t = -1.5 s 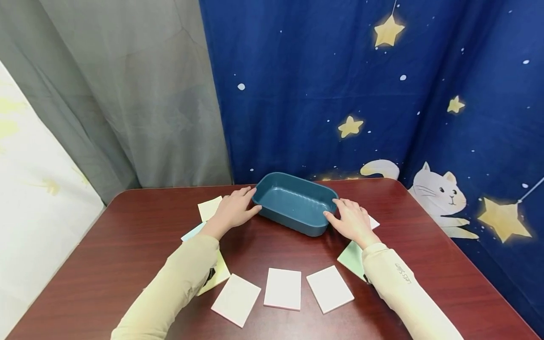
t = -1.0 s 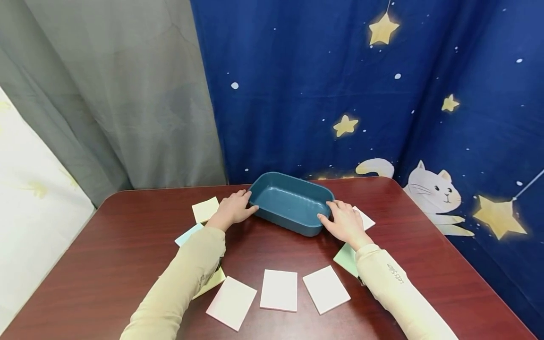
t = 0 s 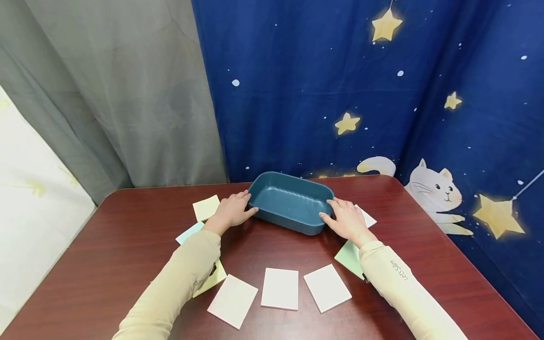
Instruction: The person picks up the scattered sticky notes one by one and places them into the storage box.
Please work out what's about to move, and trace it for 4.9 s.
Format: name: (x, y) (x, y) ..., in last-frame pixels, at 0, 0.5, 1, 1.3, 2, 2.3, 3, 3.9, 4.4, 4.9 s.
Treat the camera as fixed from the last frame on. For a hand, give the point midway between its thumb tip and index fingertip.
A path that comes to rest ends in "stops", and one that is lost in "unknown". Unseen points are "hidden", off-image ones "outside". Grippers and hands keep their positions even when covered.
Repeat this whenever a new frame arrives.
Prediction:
teal plastic storage box: (291, 203) (287, 205) (284, 208) (282, 209) (281, 212) (280, 214) stops
pale blue sticky note pad: (365, 218) (365, 218) (365, 218) (365, 218) (365, 218) (365, 218) (365, 218) (365, 218) (365, 218) (353, 218)
left hand: (249, 202) (245, 209) (242, 218) (240, 223) (239, 232) (238, 234) (238, 240) (246, 221) stops
right hand: (320, 207) (318, 208) (317, 207) (316, 207) (314, 207) (315, 208) (316, 212) (333, 197) (351, 206) (352, 218)

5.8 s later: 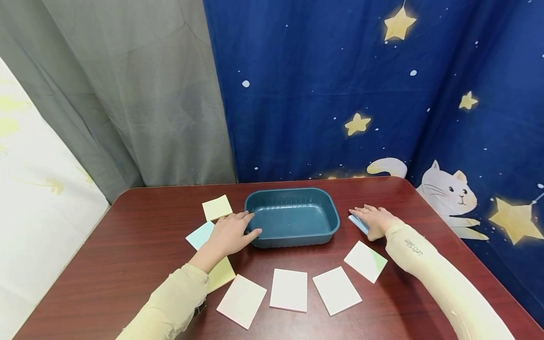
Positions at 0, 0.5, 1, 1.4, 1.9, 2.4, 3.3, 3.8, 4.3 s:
pale blue sticky note pad: (364, 223) (370, 223) (370, 224) (369, 224) (369, 227) (366, 218) (326, 200) (311, 212) (311, 220)
right hand: (357, 223) (359, 222) (359, 223) (359, 222) (359, 225) (356, 215) (315, 202) (299, 214) (299, 221)

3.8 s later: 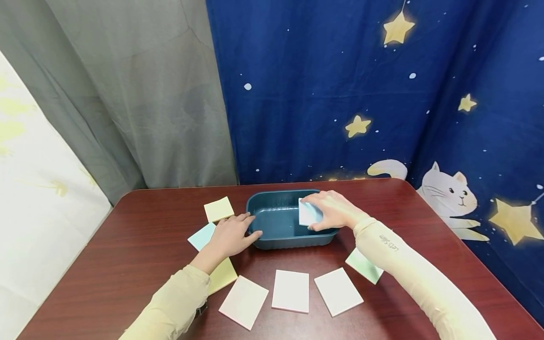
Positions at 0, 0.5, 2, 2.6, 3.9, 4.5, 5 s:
pale blue sticky note pad: (312, 212) (312, 221) stops
right hand: (300, 215) (300, 222) (307, 213) (329, 205) (349, 255) stops

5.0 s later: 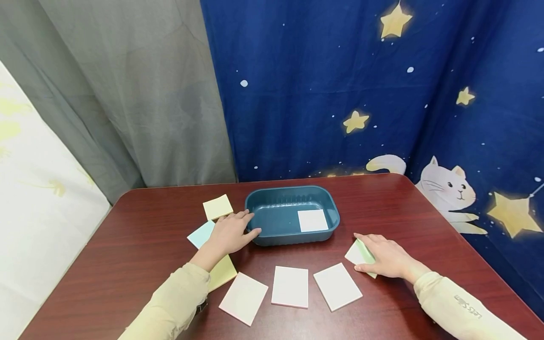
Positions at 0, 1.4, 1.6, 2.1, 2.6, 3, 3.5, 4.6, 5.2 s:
light green sticky note pad: (366, 258) (366, 256) (369, 252) (366, 226) (342, 201) (324, 198) (314, 202) (310, 214) (308, 218)
right hand: (351, 252) (351, 244) (356, 237) (357, 212) (335, 188) (318, 184) (308, 187) (307, 200) (308, 203)

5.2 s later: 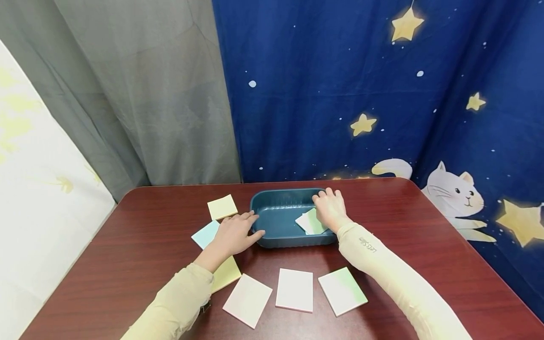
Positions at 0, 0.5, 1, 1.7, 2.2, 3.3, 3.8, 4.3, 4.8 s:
pale whitish-green sticky note pad: (343, 291) (343, 291) (343, 291) (343, 291) (343, 291) (346, 295) (347, 292) (350, 283) (353, 278)
right hand: (313, 206) (311, 200) (315, 208) (325, 271) (331, 296) (331, 303) (334, 301) (336, 291) (340, 285)

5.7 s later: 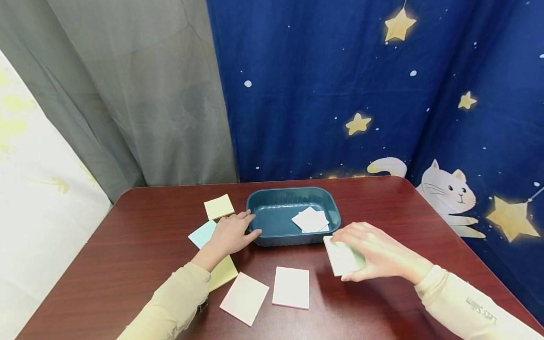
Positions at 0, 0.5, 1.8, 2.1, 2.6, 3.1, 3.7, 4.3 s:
pale whitish-green sticky note pad: (345, 254) (339, 243) (331, 215) (328, 209) (321, 205) (318, 207) (314, 215) (314, 218)
right hand: (333, 262) (328, 251) (320, 222) (317, 215) (309, 210) (307, 212) (302, 219) (301, 222)

